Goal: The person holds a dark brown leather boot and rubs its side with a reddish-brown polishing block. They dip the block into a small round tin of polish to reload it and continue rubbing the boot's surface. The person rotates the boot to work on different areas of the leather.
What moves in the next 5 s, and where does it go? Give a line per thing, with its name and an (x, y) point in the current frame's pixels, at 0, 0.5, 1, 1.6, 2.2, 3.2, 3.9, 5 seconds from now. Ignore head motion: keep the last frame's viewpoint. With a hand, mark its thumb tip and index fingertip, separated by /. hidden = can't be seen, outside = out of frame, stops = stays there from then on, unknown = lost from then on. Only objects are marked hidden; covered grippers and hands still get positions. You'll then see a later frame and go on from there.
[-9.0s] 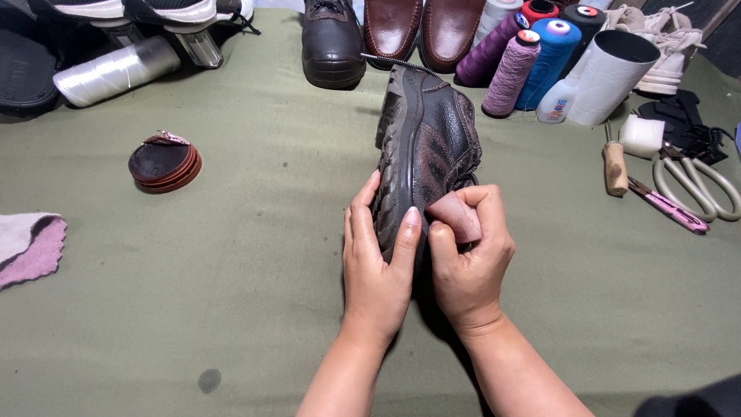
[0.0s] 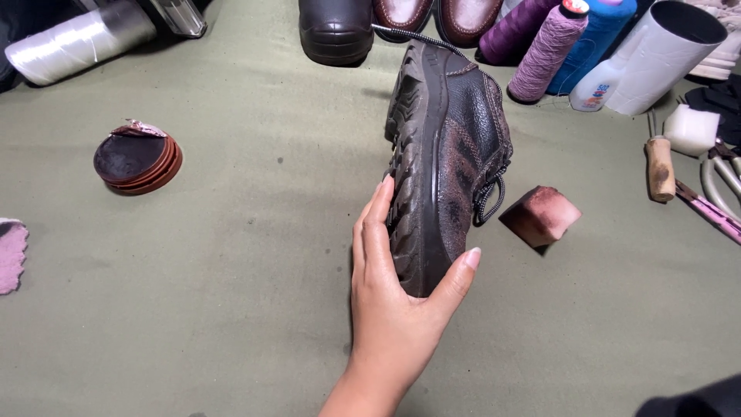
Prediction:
dark brown leather boot: (443, 164) (444, 165) (441, 165) (432, 163) (433, 163) (424, 174) stops
reddish-brown polishing sponge block: (540, 217) (540, 217) (540, 217) (521, 206) (494, 245) stops
small round polish tin: (138, 160) (138, 160) (138, 160) (138, 160) (138, 160) (132, 156) (132, 159) (97, 148)
left hand: (468, 257)/(388, 184) (470, 258)/(387, 184) (462, 257)/(382, 186) (442, 242)/(370, 183) (427, 240)/(373, 182) (183, 172)/(47, 137) (174, 168)/(47, 128) (158, 158)/outside

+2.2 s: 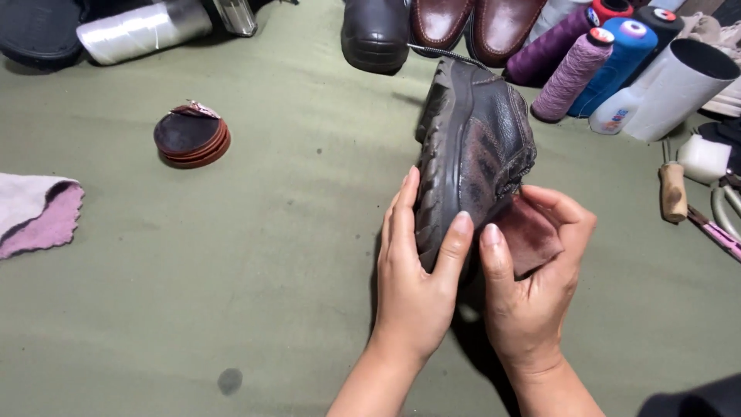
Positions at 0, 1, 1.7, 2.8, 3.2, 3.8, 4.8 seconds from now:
dark brown leather boot: (472, 160) (461, 171) stops
reddish-brown polishing sponge block: (527, 235) (527, 235) (527, 236) (528, 235) (528, 236) (528, 236) (556, 223)
small round polish tin: (191, 137) (190, 137) (192, 138) (176, 121) (174, 121) (172, 120) (252, 203)
left hand: (464, 227)/(414, 174) (230, 157)/(118, 112) (225, 151)/(124, 104) (221, 137)/(92, 92) (221, 137)/(94, 92) (219, 136)/(94, 91) (326, 246)/(123, 147)
right hand: (495, 232)/(532, 197) (498, 229)/(529, 201) (500, 228)/(529, 202) (499, 228)/(528, 202) (499, 228)/(529, 202) (499, 228)/(529, 203) (519, 218)/(551, 180)

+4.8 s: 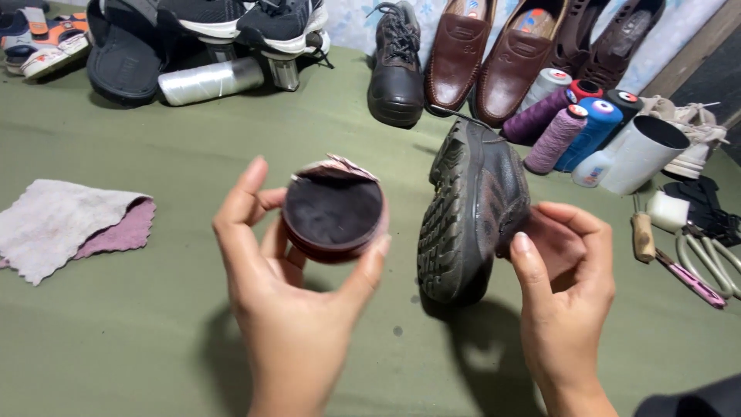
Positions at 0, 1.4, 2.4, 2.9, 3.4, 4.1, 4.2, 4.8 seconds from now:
reddish-brown polishing sponge block: (546, 243) (466, 283) (442, 279) (419, 268) (413, 275) (402, 285) (402, 282) (405, 273)
small round polish tin: (336, 212) (437, 268) (428, 273) (412, 273) (405, 273) (396, 272) (393, 270) (401, 277)
left hand: (381, 248)/(259, 169) (471, 309)/(407, 242) (463, 317)/(398, 250) (441, 310)/(374, 248) (430, 310)/(366, 248) (420, 293)/(360, 239) (428, 294)/(359, 238) (435, 305)/(365, 244)
right hand: (519, 239)/(542, 213) (460, 308)/(484, 245) (462, 294)/(459, 272) (419, 276)/(426, 265) (401, 285)/(416, 281) (402, 308)/(394, 278) (408, 300)/(396, 268) (415, 288)/(413, 277)

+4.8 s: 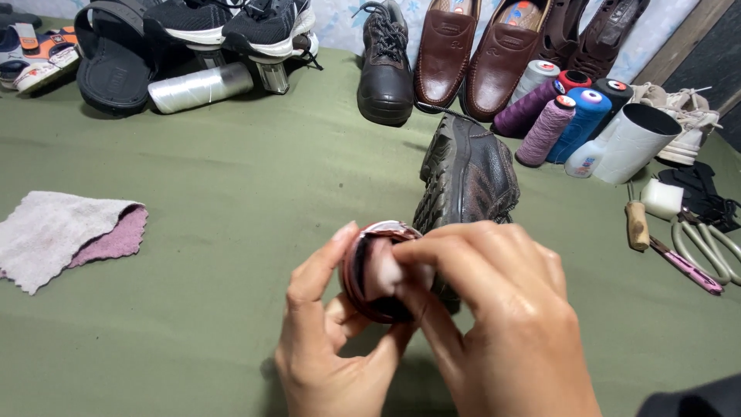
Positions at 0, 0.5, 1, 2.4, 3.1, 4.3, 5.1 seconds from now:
dark brown leather boot: (465, 197) (465, 197) (465, 197) (479, 206) stops
reddish-brown polishing sponge block: (388, 268) (392, 273) (436, 232) (536, 243) (505, 250) stops
small round polish tin: (384, 271) (384, 281) (338, 255) (233, 184) stops
left hand: (422, 298)/(348, 240) (415, 310)/(345, 246) (370, 294)/(275, 207) (489, 278)/(434, 208) (483, 299)/(428, 209) stops
right hand: (398, 282)/(396, 271) (398, 299)/(390, 282) (461, 259)/(474, 230) (564, 247)/(565, 220) (503, 258)/(524, 231) (493, 265)/(523, 230) (487, 261)/(511, 233)

